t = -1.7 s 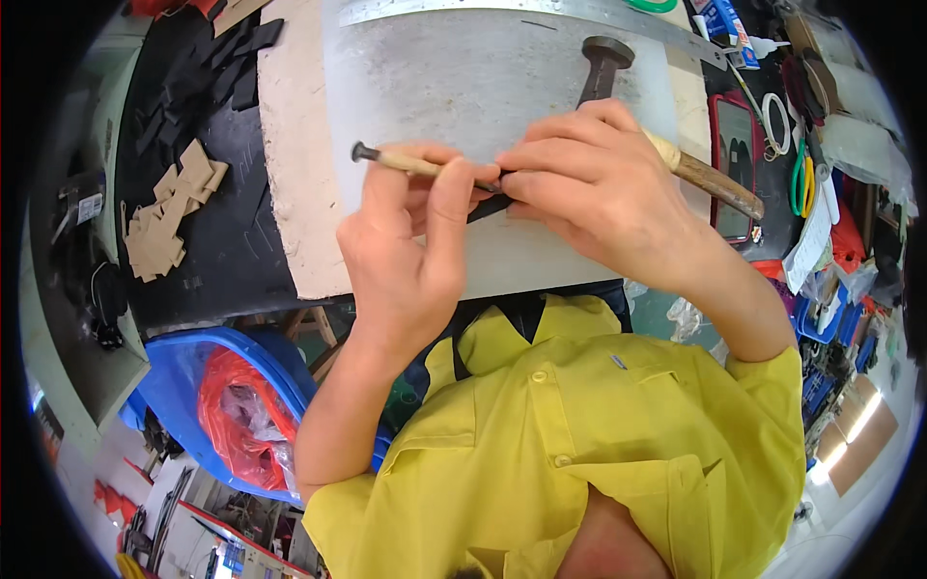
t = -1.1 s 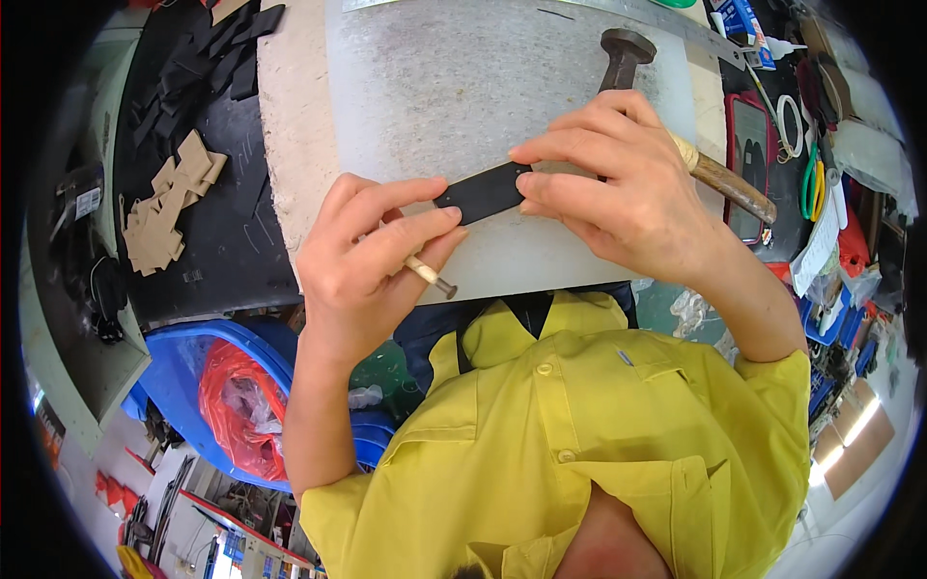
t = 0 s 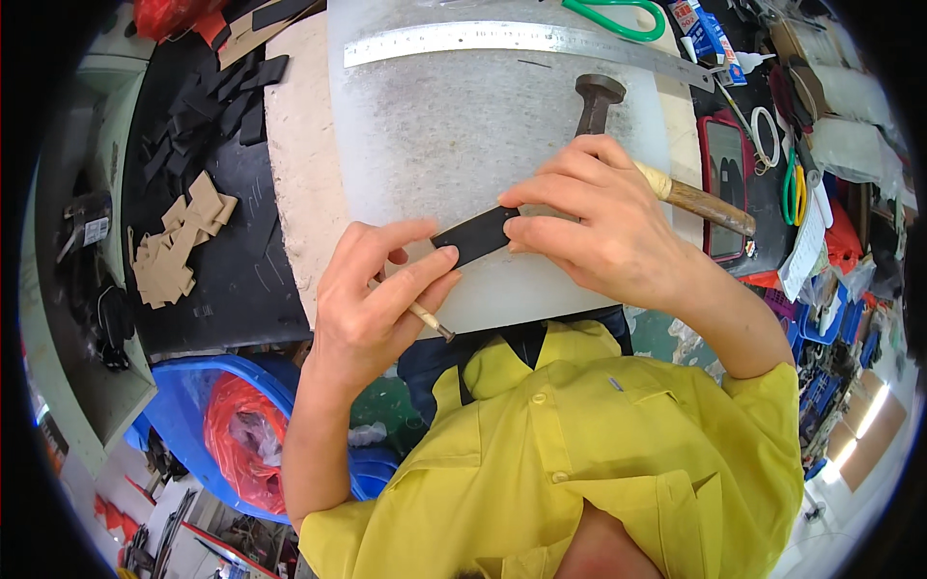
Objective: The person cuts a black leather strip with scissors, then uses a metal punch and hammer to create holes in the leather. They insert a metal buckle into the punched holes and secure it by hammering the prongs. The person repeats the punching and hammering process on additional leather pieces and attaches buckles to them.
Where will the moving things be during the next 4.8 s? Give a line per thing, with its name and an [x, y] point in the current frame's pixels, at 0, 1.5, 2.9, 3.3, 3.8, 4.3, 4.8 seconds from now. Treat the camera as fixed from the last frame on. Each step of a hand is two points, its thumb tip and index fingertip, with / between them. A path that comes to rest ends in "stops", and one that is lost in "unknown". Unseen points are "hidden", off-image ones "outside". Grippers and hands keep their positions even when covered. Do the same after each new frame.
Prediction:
metal punch with taped shaft: [422, 313] [399, 210] [431, 215] [430, 209] [437, 213] [472, 227] [498, 222]
hammer with wooden handle: [659, 184] [659, 184] [659, 184] [659, 184] [659, 184] [702, 89] [743, 179]
black leather strip: [477, 236] [478, 232] [498, 235] [496, 236] [504, 228] [512, 227] [512, 223]
left hand: [445, 275]/[447, 253] [431, 210]/[431, 202] [468, 214]/[465, 209] [469, 217]/[467, 208] [487, 217]/[465, 228] [512, 224]/[490, 236] [529, 214]/[501, 223]
right hand: [539, 243]/[531, 234] [616, 205]/[616, 177] [529, 246]/[532, 227] [528, 242]/[538, 228] [567, 218]/[574, 196] [696, 156]/[716, 126] [779, 250]/[798, 217]

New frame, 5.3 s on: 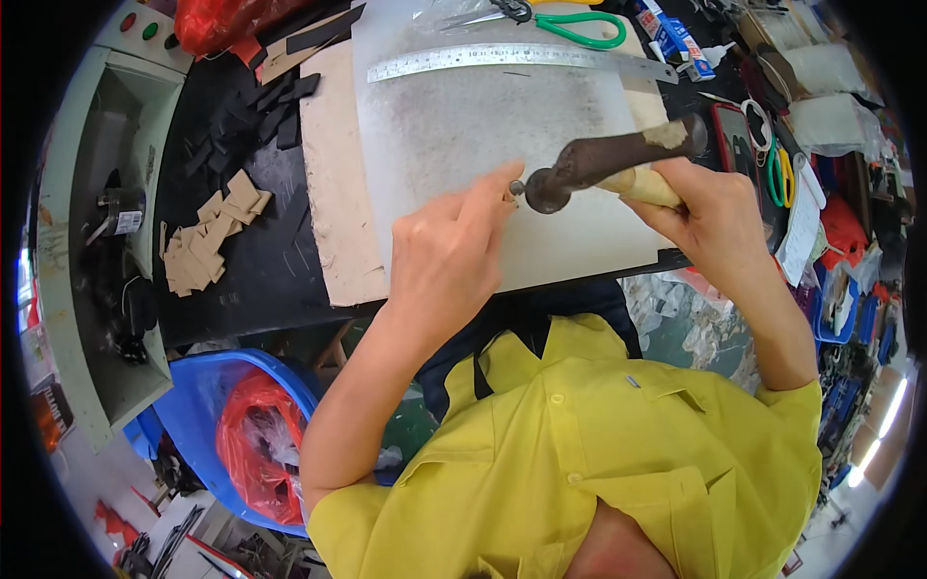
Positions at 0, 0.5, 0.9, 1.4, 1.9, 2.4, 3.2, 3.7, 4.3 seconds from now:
metal punch with taped shaft: [516, 190] [484, 193] [436, 181] [472, 180] [479, 174] [486, 168] [428, 270] [387, 256] [395, 205]
hammer with wooden handle: [634, 178] [614, 200] [614, 198] [615, 188] [643, 102] [589, 196] [588, 199] [561, 200] [564, 197]
black leather strip: [505, 192] [504, 188] [491, 206] [508, 200] hidden hidden [474, 209] [462, 213] [462, 213]
left hand: [501, 202]/[506, 192] [501, 201]/[490, 197] [465, 176]/[458, 179] [491, 179]/[476, 189] [515, 174]/[494, 184] [487, 175]/[480, 180] [447, 244]/[447, 227] [392, 214]/[400, 217] [429, 209]/[421, 211]
right hand: [627, 202]/[669, 193] [624, 219]/[645, 199] [624, 221]/[644, 198] [621, 208]/[654, 193] [685, 119]/[706, 92] [603, 215]/[624, 193] [610, 214]/[626, 190] [589, 220]/[599, 195] [595, 216]/[595, 194]

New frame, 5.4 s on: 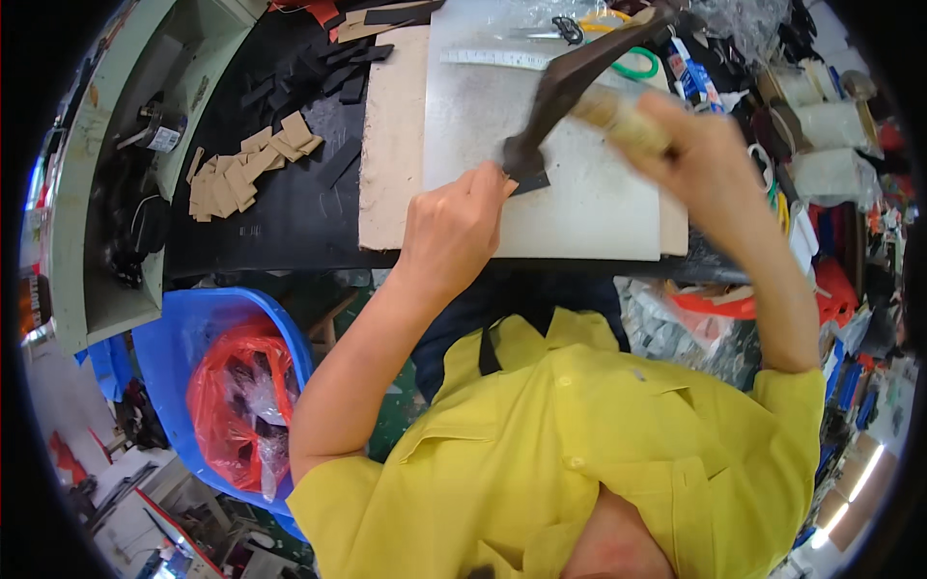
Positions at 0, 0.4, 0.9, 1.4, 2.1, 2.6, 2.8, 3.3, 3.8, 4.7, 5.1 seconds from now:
metal punch with taped shaft: [470, 184] [479, 191] [439, 159] [464, 163] [512, 176] [412, 154] [447, 183] [485, 196] [433, 173] [397, 157] [422, 199]
hammer with wooden handle: [611, 113] [575, 182] [590, 190] [585, 186] [710, 123] [696, 154] stops
black leather strip: [527, 178] [527, 178] [527, 178] [527, 178] [527, 178] [504, 190] [530, 133] [541, 113] stops
tan leather strip: hidden hidden hidden hidden hidden hidden [514, 188] [521, 188] [489, 141] [499, 127] [499, 127]
tan leather strip: hidden hidden hidden hidden hidden hidden hidden hidden [481, 160] [491, 136] [512, 160]
black metal ring buckle: hidden hidden hidden hidden hidden hidden hidden hidden [564, 28] [524, 162] [525, 201]
left hand: [504, 188]/[489, 190] [486, 189]/[475, 195] [466, 166]/[461, 166] [488, 172]/[473, 175] [506, 187]/[492, 184] [444, 172]/[449, 166] [450, 189]/[458, 166] [477, 207]/[486, 176] [446, 160]/[443, 155] [451, 136]/[454, 137] [475, 180]/[476, 172]
right hand: [642, 137]/[664, 122] [595, 200]/[615, 182] [602, 208]/[616, 184] [601, 200]/[618, 179] [700, 140]/[716, 137] [518, 189]/[521, 170] [555, 131]/[560, 108] outside [561, 40]/[575, 36] [540, 175]/[528, 145] [547, 209]/[541, 186]

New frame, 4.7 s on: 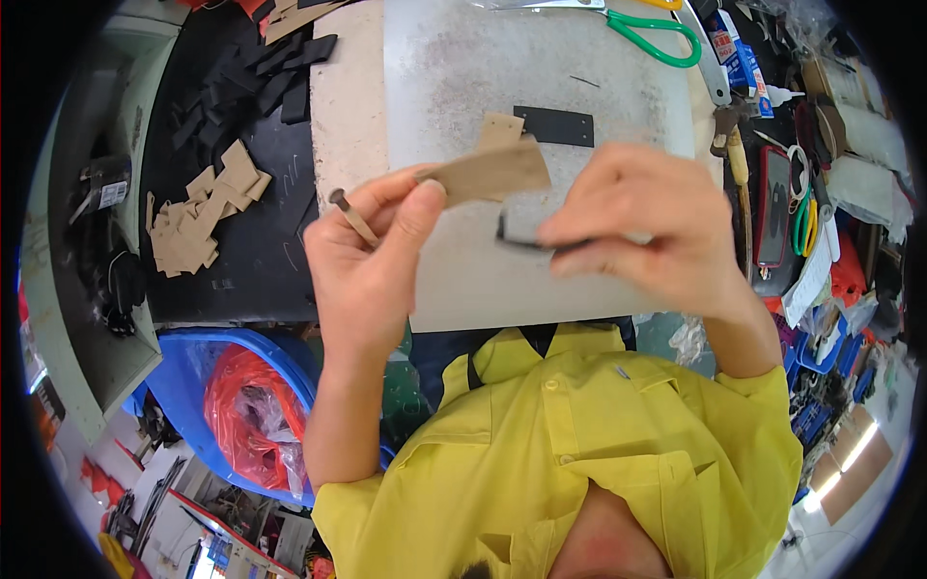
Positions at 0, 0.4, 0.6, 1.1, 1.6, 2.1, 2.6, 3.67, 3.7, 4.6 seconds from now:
metal punch with taped shaft: [358, 223] [400, 277] [409, 286] [446, 307] [439, 317] [468, 312] [478, 332] [447, 286] [448, 289] [433, 296]
tan leather strip: [485, 174] [515, 206] [536, 232] [557, 231] [537, 264] [553, 267] [559, 277] [548, 228] [546, 232] [532, 245]
black metal ring buckle: [533, 242] [532, 283] [543, 281] [568, 263] [541, 286] [552, 285] [557, 291] [547, 242] [546, 246] hidden
left hand: [427, 185]/[434, 173] [466, 245]/[467, 222] [485, 264]/[495, 238] [511, 299]/[500, 234] [507, 284]/[511, 266] [529, 295]/[537, 254] [534, 299]/[540, 254] [522, 281]/[516, 246] [524, 283]/[518, 248] [516, 269]/[508, 237]
right hand: [555, 254]/[541, 223] [561, 288]/[555, 267] [562, 294]/[553, 269] [575, 278]/[580, 255] [554, 292]/[564, 271] [567, 297]/[567, 258] [580, 299]/[578, 273] [556, 284]/[554, 260] [557, 283]/[555, 260] [594, 246]/[574, 220]

